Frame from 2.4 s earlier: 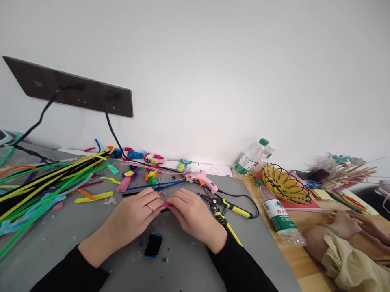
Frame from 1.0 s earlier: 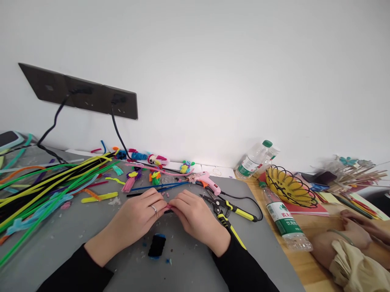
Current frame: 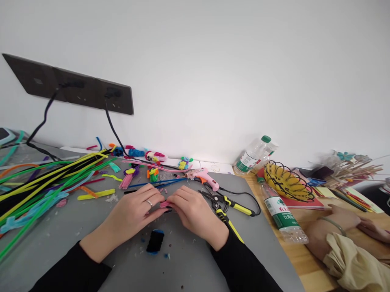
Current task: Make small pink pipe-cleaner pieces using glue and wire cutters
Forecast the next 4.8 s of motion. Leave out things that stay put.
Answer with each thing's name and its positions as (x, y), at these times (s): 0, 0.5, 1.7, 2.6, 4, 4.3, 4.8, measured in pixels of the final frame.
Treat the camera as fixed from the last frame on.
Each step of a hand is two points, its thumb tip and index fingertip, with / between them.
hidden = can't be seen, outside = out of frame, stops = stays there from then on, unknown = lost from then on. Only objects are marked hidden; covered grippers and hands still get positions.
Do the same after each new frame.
right hand: (169, 203)/(165, 207) (168, 203)/(165, 208) (175, 197)/(168, 198) (172, 200)/(165, 203) (171, 202)/(165, 207) stops

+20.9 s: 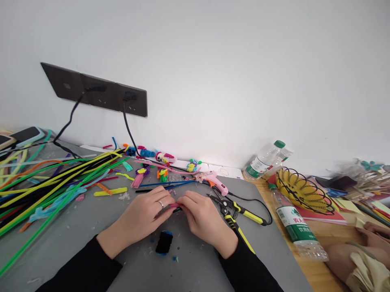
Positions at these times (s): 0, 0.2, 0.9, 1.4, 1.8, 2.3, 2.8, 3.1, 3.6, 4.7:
small pink pipe-cleaner piece: (175, 205) (175, 203) (176, 205) (175, 207) (175, 206) (175, 209) (176, 203) (179, 195) (179, 194) (179, 200)
small pink pipe-cleaner piece: hidden hidden hidden hidden hidden hidden (154, 208) (154, 208) (159, 207) (163, 198)
left hand: (173, 204)/(175, 208) (172, 202)/(175, 207) (171, 203)/(176, 209) (173, 204)/(174, 211) (176, 206)/(172, 210) (175, 205)/(174, 211) (167, 197)/(169, 199) (152, 190)/(152, 195) (158, 200)/(164, 199) (160, 199)/(166, 197)
right hand: (183, 204)/(176, 209) (181, 204)/(175, 208) (178, 206)/(176, 212) (179, 205)/(176, 211) (180, 205)/(176, 211) (180, 205)/(176, 212) (180, 202)/(175, 206) (184, 196)/(176, 197) (185, 194)/(177, 196) (218, 183)/(216, 181)

